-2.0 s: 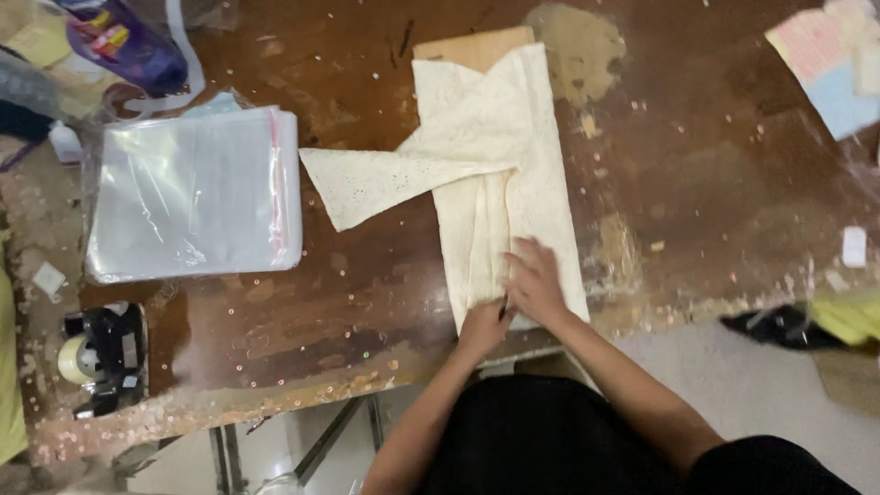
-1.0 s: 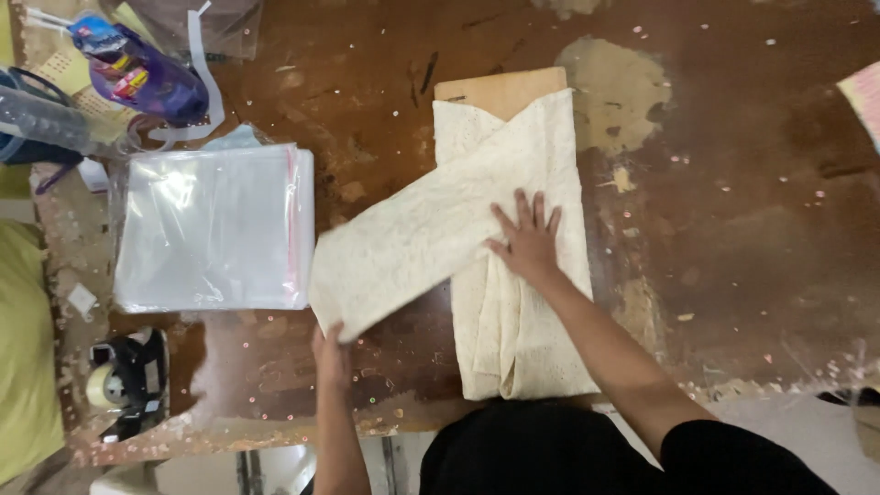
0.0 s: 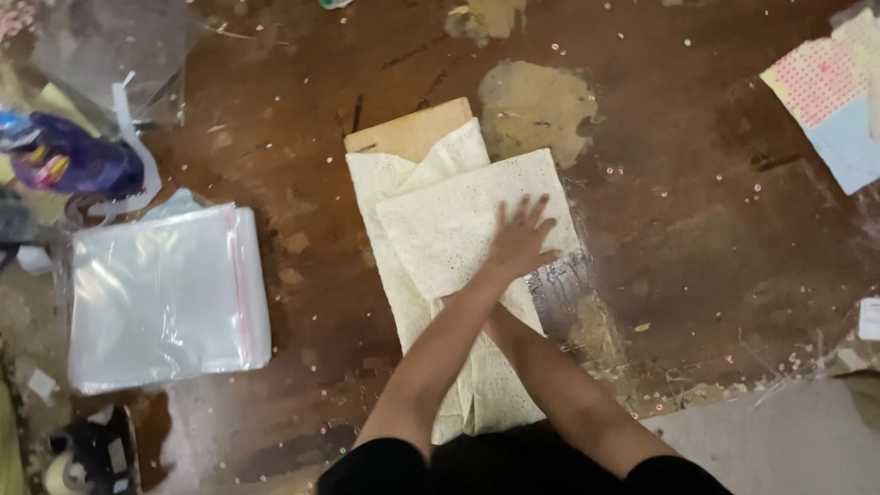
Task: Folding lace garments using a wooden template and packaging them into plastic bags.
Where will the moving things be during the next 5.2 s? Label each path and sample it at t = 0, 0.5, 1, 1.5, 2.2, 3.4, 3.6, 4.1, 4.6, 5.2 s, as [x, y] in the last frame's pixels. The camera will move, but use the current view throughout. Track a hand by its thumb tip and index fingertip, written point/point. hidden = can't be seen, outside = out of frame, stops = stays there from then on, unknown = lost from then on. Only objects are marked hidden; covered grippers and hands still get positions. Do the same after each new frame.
cream lace garment: [447, 275] [442, 299] [452, 272] [422, 205] [435, 312] [461, 289] [463, 280] [444, 304] [435, 313] [438, 314]
wooden template board: [408, 132] [408, 132] [408, 132] [391, 135] [483, 383] [470, 380] [470, 380] [470, 380] [469, 375] [526, 372]
left hand: [554, 251]/[548, 223] [383, 322]/[390, 294] [391, 348]/[407, 323] [356, 210]/[342, 213] [377, 382]/[380, 367] [485, 209]/[484, 206] [486, 207]/[494, 205] [458, 216]/[456, 225] [431, 262]/[428, 239] [433, 272]/[439, 248]
right hand: [462, 231]/[468, 203] [473, 348]/[464, 321] [523, 290]/[512, 266] [464, 181]/[487, 181] [518, 304]/[504, 279] [551, 273]/[553, 270] [553, 274]/[554, 273] [504, 326]/[490, 312] [476, 371]/[474, 374] [551, 431]/[552, 427]

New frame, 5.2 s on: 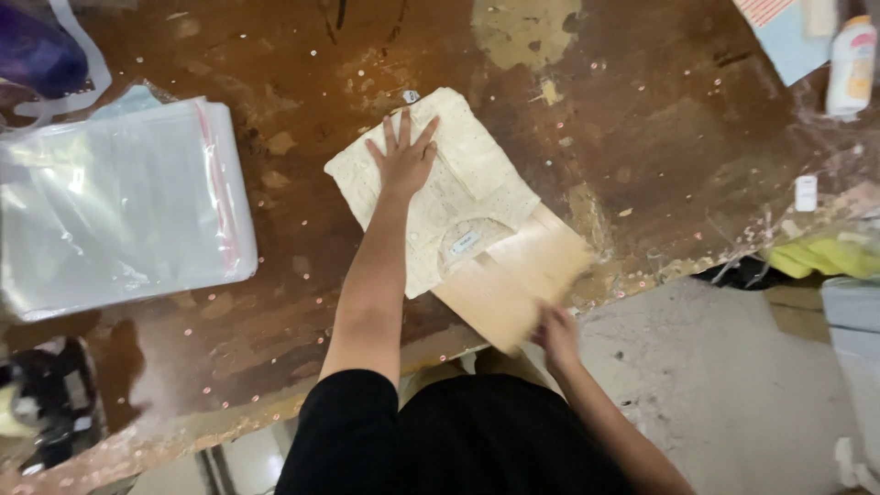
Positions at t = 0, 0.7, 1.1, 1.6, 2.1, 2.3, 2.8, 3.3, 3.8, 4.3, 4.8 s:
cream lace garment: [437, 193] [440, 234] [444, 255] [434, 225] [357, 209] [325, 207] [419, 239] [550, 277] [533, 257] [532, 279] [521, 262]
wooden template board: [512, 275] [625, 149] stops
clear plastic bag: hidden hidden hidden hidden [82, 210] [95, 205] [255, 199] [403, 211] [436, 178] [468, 180] [479, 159]
left hand: [433, 145]/[437, 123] [446, 197]/[444, 169] [414, 274]/[381, 274] [444, 263]/[431, 239] [233, 223]/[214, 202] [201, 238]/[194, 216] [345, 241]/[350, 228] [477, 267]/[480, 237] [486, 220]/[505, 210] [511, 286]/[527, 265] [542, 296]/[556, 275]
right hand: [543, 312]/[542, 313] [473, 189]/[501, 174] [471, 225]/[491, 201] [412, 231]/[441, 202] [341, 213]/[361, 179] [310, 218]/[322, 184] [406, 248]/[425, 214] [539, 280]/[565, 261] [535, 293]/[535, 263] [515, 298]/[517, 273] [525, 284]/[531, 278]

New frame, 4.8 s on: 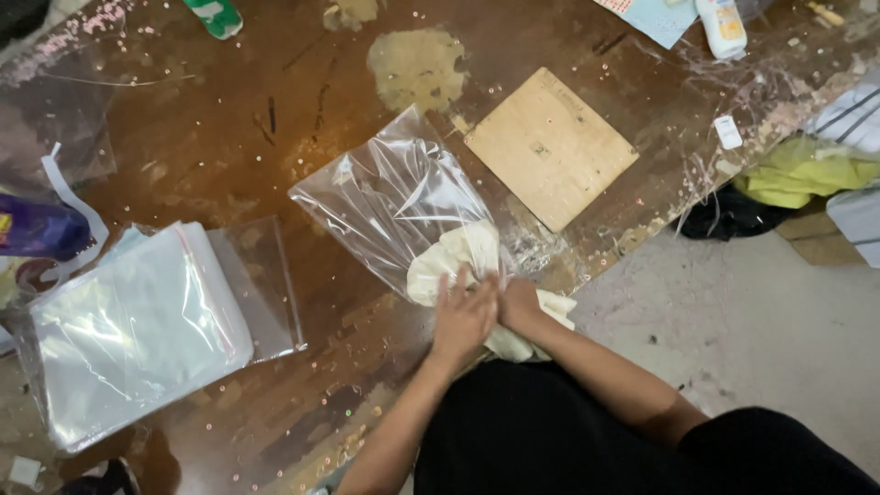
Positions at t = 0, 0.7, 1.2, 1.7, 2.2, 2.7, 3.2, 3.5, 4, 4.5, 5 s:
cream lace garment: [474, 278] [463, 277] [462, 288] [445, 286] [430, 312] [454, 301] [421, 279] [430, 261] [403, 268] [395, 268] [381, 267]
clear plastic bag: [399, 203] [401, 201] [403, 228] [412, 242] [389, 300] [382, 298] [373, 247] [396, 222] [406, 262] [394, 265] [384, 265]
left hand: [492, 302]/[500, 280] [366, 278]/[350, 274] [373, 242]/[393, 228] [384, 264]/[400, 259] [426, 255]/[415, 240] [449, 275]/[440, 246] [490, 325]/[493, 306] [405, 268]/[421, 264] [367, 294]/[377, 291] [409, 284]/[381, 264] [490, 296]/[492, 277]
right hand: [482, 296]/[489, 289] [468, 291]/[470, 261] [454, 293]/[458, 264] [432, 287]/[451, 266] [441, 329]/[427, 304] [465, 321]/[459, 300] [441, 297]/[441, 277] [437, 260]/[443, 241] [421, 275]/[420, 237] [417, 311]/[399, 292] [407, 273]/[397, 241]

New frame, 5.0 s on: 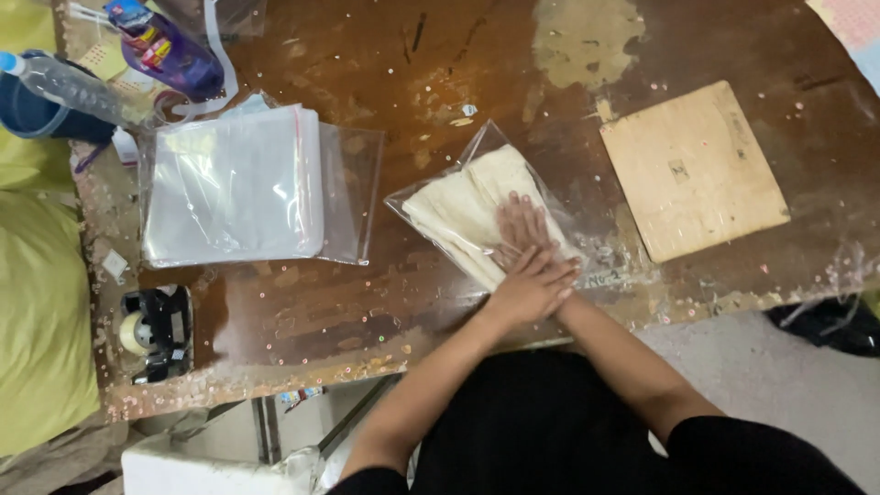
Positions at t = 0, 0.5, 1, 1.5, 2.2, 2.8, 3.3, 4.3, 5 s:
cream lace garment: [474, 217] [477, 216] [498, 256] [494, 221] [490, 224] [519, 205] [523, 208] [488, 173] [488, 173]
clear plastic bag: [477, 217] [479, 201] [495, 257] [494, 229] [494, 233] [527, 213] [530, 213] [496, 186] [487, 187]
left hand: [569, 290]/[578, 273] [558, 301]/[570, 272] [452, 235]/[417, 222] [450, 204]/[409, 199] [455, 242]/[445, 241] [568, 262]/[566, 234] [530, 298]/[482, 266] [465, 287]/[465, 277] [429, 264]/[429, 253]
right hand: [496, 234]/[501, 199] [460, 172]/[490, 140] [467, 300]/[459, 268] [521, 269]/[544, 228] [509, 299]/[505, 281] [539, 280]/[507, 299] [571, 283]/[573, 284] [471, 286]/[467, 277] [834, 266]/[852, 267]

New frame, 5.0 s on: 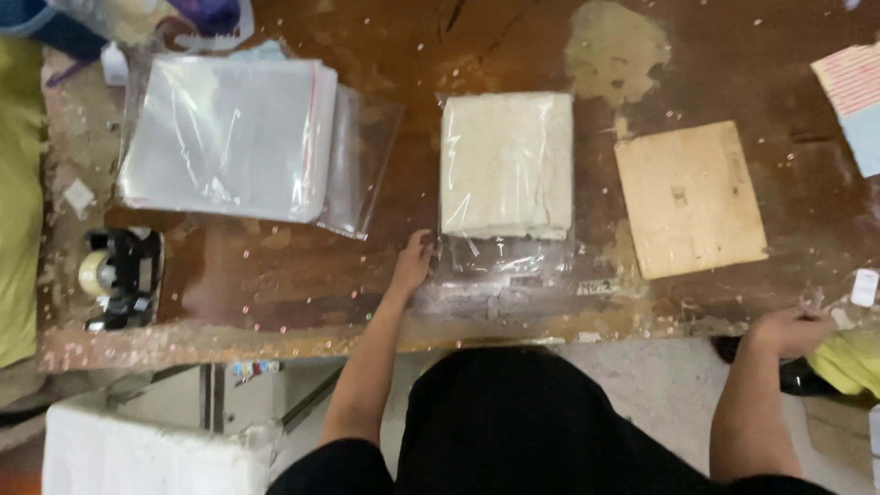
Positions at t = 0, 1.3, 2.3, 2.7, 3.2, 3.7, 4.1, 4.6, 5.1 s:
cream lace garment: [506, 165] [516, 192] [529, 216] [529, 208] [532, 203] outside hidden hidden hidden
clear plastic bag: [506, 179] [516, 192] [528, 217] [528, 211] [531, 205] outside hidden hidden hidden
left hand: [434, 245]/[435, 235] [488, 237]/[486, 229] [524, 207]/[523, 181] [523, 206]/[522, 181] [522, 191]/[525, 170] [498, 171]/[500, 158] [512, 244]/[510, 216] [542, 364]/[564, 345] outside
right hand: [808, 306]/[823, 309] [533, 274]/[551, 247] [530, 219]/[527, 192] [527, 222]/[525, 192] [518, 243]/[517, 222] [565, 26]/[575, 4] [539, 212]/[544, 184] [562, 385]/[584, 375] outside

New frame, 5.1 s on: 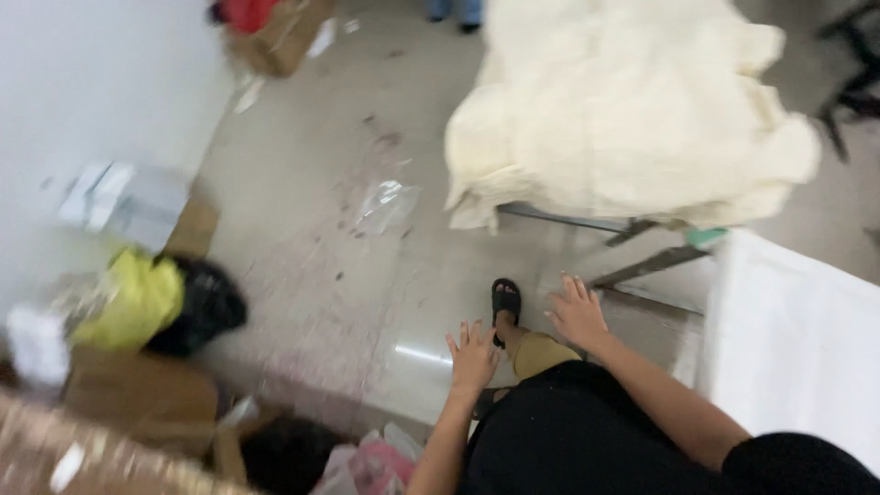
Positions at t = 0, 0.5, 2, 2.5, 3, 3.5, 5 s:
cream lace garment: [626, 103] [637, 41] [367, 275] outside outside outside outside
left hand: [499, 351]/[493, 332] [520, 83]/[515, 81] outside outside unknown
right hand: [548, 315]/[553, 298] [679, 116]/[689, 109] [398, 94]/[396, 90] outside unknown

